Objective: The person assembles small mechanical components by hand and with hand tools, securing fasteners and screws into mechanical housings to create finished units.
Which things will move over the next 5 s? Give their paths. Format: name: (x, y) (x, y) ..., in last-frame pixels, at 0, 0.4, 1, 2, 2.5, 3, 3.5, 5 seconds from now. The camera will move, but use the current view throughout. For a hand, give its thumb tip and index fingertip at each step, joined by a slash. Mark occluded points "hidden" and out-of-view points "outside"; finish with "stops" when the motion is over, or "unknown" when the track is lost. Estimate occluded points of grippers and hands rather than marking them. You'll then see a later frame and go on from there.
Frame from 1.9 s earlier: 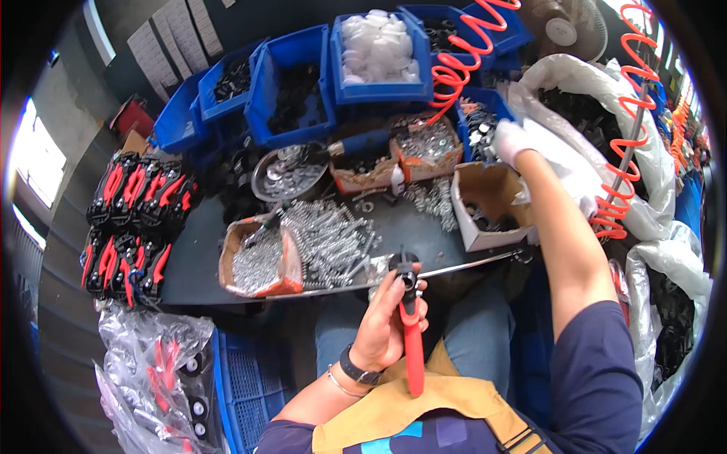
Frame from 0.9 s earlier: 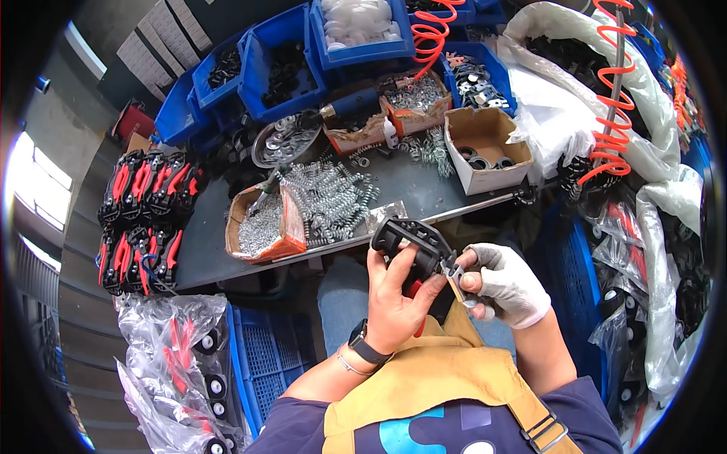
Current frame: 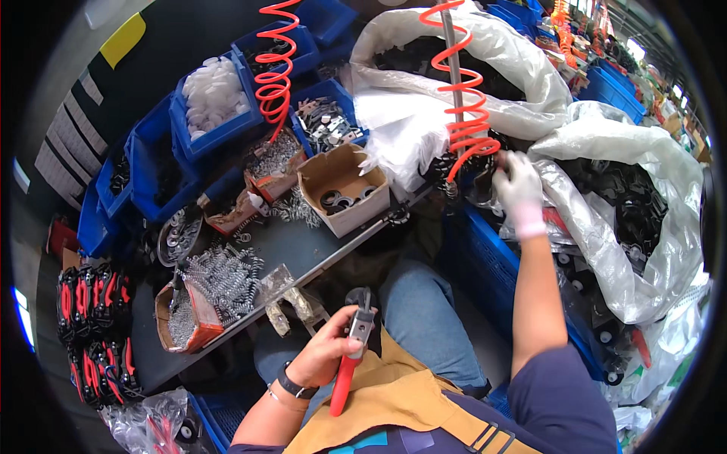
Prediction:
black caulking gun body with red handle: (359, 323) (320, 302) (350, 267) (237, 291) (147, 300) (145, 316) (175, 361) (229, 268)
metal release plate with white knob: (361, 327) (322, 299) (351, 264) (243, 289) hidden hidden hidden hidden
long hooked steel rod: hidden (513, 167) (496, 160) (367, 280) (237, 334) (202, 361) (218, 389) (276, 363)
left hand: (356, 345)/(370, 311) (322, 314)/(328, 277) (352, 285)/(352, 252) (243, 309)/(235, 280) (169, 334)/(137, 302) (155, 344)/(153, 325) (207, 374)/(183, 363) (244, 313)/(217, 307)
right hand: (498, 170)/(499, 157) (523, 194)/(530, 171) (500, 172)/(504, 154) (500, 299)/(496, 281) (320, 354)/(321, 358) (261, 175)/(262, 174) (258, 181)/(255, 178) (251, 267)/(241, 227)

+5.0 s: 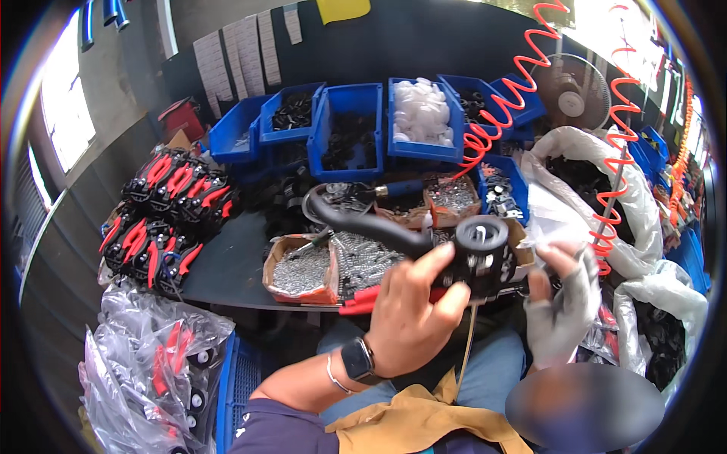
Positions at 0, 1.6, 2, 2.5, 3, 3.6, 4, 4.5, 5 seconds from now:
black caulking gun body with red handle: (468, 263) (417, 327) stops
small steel spring: hidden hidden (443, 268) (419, 317) hidden hidden hidden hidden hidden
black plastic ring cap: hidden hidden hidden hidden (377, 308) (416, 310) stops
small white glue bottle: (427, 221) (427, 221) (427, 221) (427, 221) (427, 221) (427, 221) (433, 222) (436, 247) (430, 282)
left hand: (448, 300)/(463, 285) (387, 377)/(397, 371) (255, 227)/(253, 210) (256, 200)/(248, 198) (381, 342)/(365, 320) (430, 336)/(409, 293) (405, 247)/(407, 222) (364, 143)/(356, 139) (409, 315)/(401, 287)
right hand: (523, 272)/(544, 247) (418, 269)/(412, 257) (443, 272)/(439, 254) (423, 328)/(420, 309) (507, 254)/(512, 249) (449, 269)/(448, 257) (433, 229)/(443, 221) (433, 262)/(438, 245) (439, 287)/(437, 270)

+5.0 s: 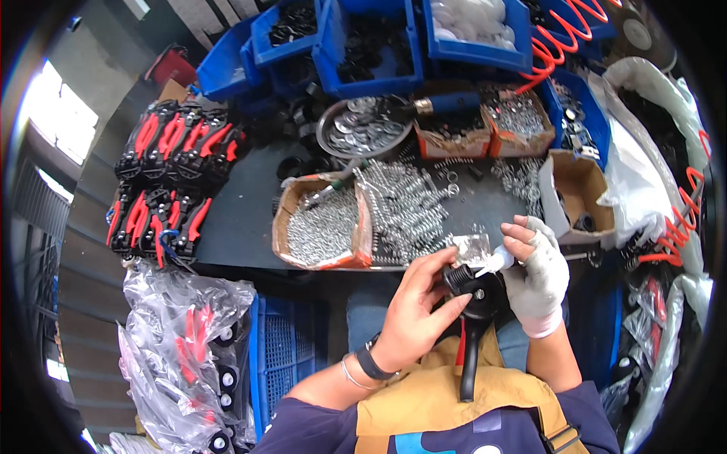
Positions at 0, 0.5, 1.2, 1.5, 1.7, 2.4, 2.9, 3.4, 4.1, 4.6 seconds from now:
small white glue bottle: (498, 261) (497, 300) (499, 313) (495, 315) (501, 249) (485, 156) stops
black threaded plug: (460, 279) (477, 307) (470, 309) (472, 309) (466, 303) (472, 299) stops
pneumatic ratchet wrench: (445, 103) (445, 103) (445, 103) (445, 103) (445, 103) (442, 104) (488, 223) (542, 315) (535, 303) (537, 296)
left hand: (464, 298)/(454, 256) (464, 332)/(462, 299) (465, 333)/(457, 291) (472, 334)/(461, 292) (465, 328)/(453, 288) (481, 309)/(495, 280) (492, 319)/(483, 280) (495, 319)/(481, 280) (509, 309)/(471, 285) (503, 317)/(471, 282)
right hand: (503, 257)/(506, 241) (512, 293)/(511, 288) (517, 305)/(513, 304) (513, 312)/(507, 309) (503, 256)/(511, 228) (461, 105)/(457, 85) (507, 239)/(504, 207) (543, 339)/(542, 299) (534, 326)/(543, 300) (540, 320)/(542, 296)

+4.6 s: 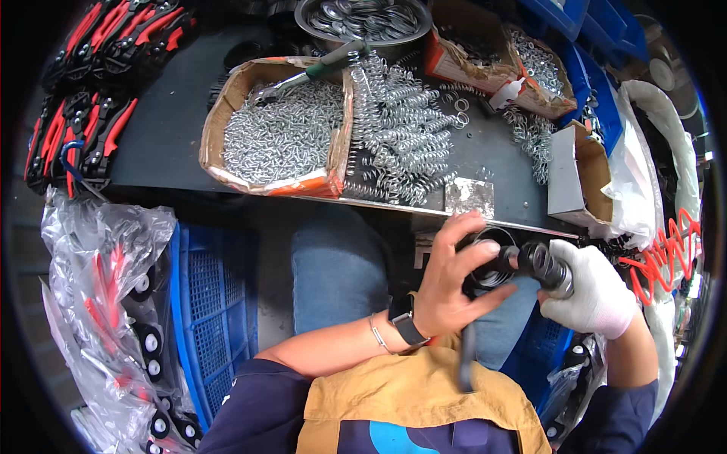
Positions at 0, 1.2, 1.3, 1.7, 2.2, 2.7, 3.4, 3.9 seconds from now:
black plastic ring cap: (488, 255) (496, 252) (492, 251) (497, 255) (491, 259) (499, 252) (504, 267) (504, 267)
pneumatic ratchet wrench: (553, 272) (554, 278) (561, 280) (501, 35) (489, 28) stops
left hand: (499, 285)/(489, 240) (500, 277)/(501, 231) (497, 280)/(490, 212) (506, 265)/(520, 211) (507, 267)/(513, 217) (506, 262)/(518, 231) outside outside
right hand: (546, 298)/(552, 272) (543, 303)/(540, 255) (555, 303)/(552, 260) (470, 55)/(457, 13) (536, 239)/(540, 236) (434, 244)/(431, 231) (524, 83)/(520, 76) (544, 101)/(545, 94)

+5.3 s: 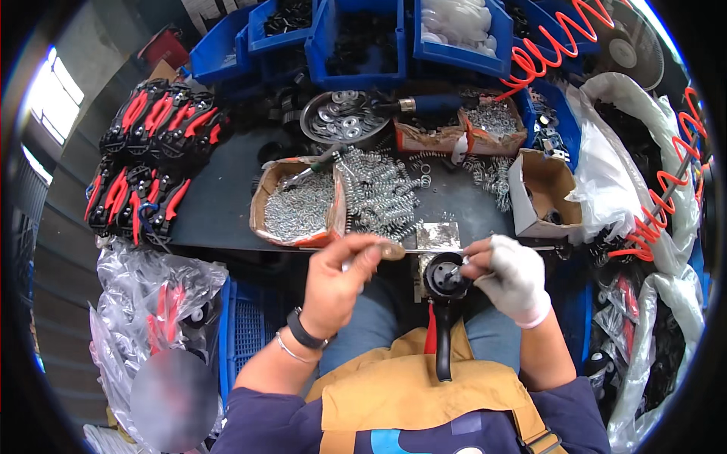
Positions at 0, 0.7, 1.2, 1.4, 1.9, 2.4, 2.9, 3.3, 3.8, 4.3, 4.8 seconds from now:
black caulking gun body with red handle: (443, 301) (443, 301) (443, 301) (443, 301) (443, 301) (443, 301) (440, 302) (443, 306) (445, 303) (445, 298) (402, 336)
black plastic ring cap: (446, 276) (446, 276) (446, 276) (446, 276) (446, 276) (446, 276) (447, 275) (449, 281) (453, 278) (443, 294) (421, 330)
white plastic piston disc: hidden hidden hidden hidden hidden hidden (451, 266) (455, 269) (458, 271) (456, 270) (398, 295)
large metal washer: (390, 251) (446, 299) (443, 301) (443, 301) (449, 287) (455, 272) hidden hidden hidden hidden hidden
small steel nut: (465, 262) (459, 267) (452, 272) (455, 271) (455, 271) hidden hidden hidden hidden hidden hidden
left hand: (377, 252)/(384, 241) (433, 302)/(441, 293) (433, 304)/(439, 298) (435, 298)/(439, 292) (439, 288)/(445, 273) (434, 292)/(449, 276) (467, 284)/(447, 245) (469, 295)/(456, 241) (460, 286)/(422, 226) (454, 278)/(432, 235) (444, 341)/(368, 182)
right hand: (465, 272)/(472, 259) (461, 285)/(476, 264) (488, 277)/(475, 257) (474, 256)/(473, 262) (485, 245)/(482, 254) (501, 127)/(500, 123) (491, 140)/(495, 134) (476, 287)/(467, 269) (472, 302)/(466, 262) (467, 287)/(460, 277) (471, 317)/(474, 299)

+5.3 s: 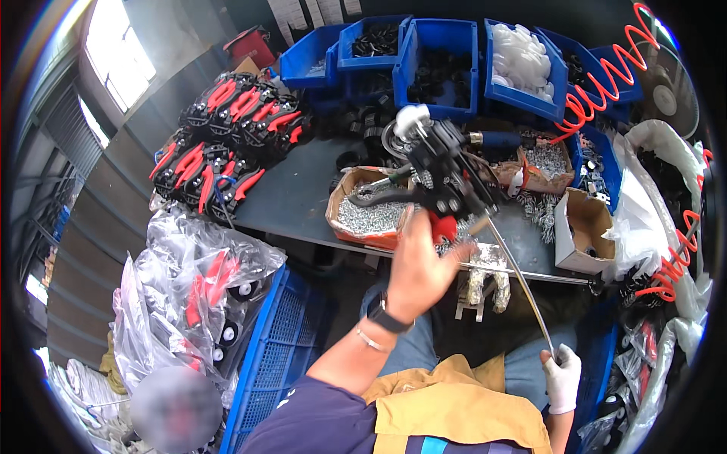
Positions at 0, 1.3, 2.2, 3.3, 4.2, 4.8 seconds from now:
black caulking gun body with red handle: (445, 182) (556, 295) (565, 358) (504, 370) (531, 318) (484, 291)
long hooked steel rod: (519, 278) (501, 218) (530, 290) (490, 228) (401, 234) (484, 230)
black plastic ring cap: (435, 144) (535, 260) (557, 334) (491, 344) (495, 308) (482, 252)
white plastic piston disc: (411, 118) (396, 47) (485, 126) (503, 48) (256, 106) (487, 116)
left hand: (465, 247)/(439, 211) (555, 340)/(551, 333) (561, 365)/(571, 343) (473, 393)/(513, 347) (513, 354)/(521, 298) (486, 268)/(470, 294)
right hand: (544, 352)/(548, 364) (690, 256)/(695, 247) (553, 387)/(574, 376) unknown

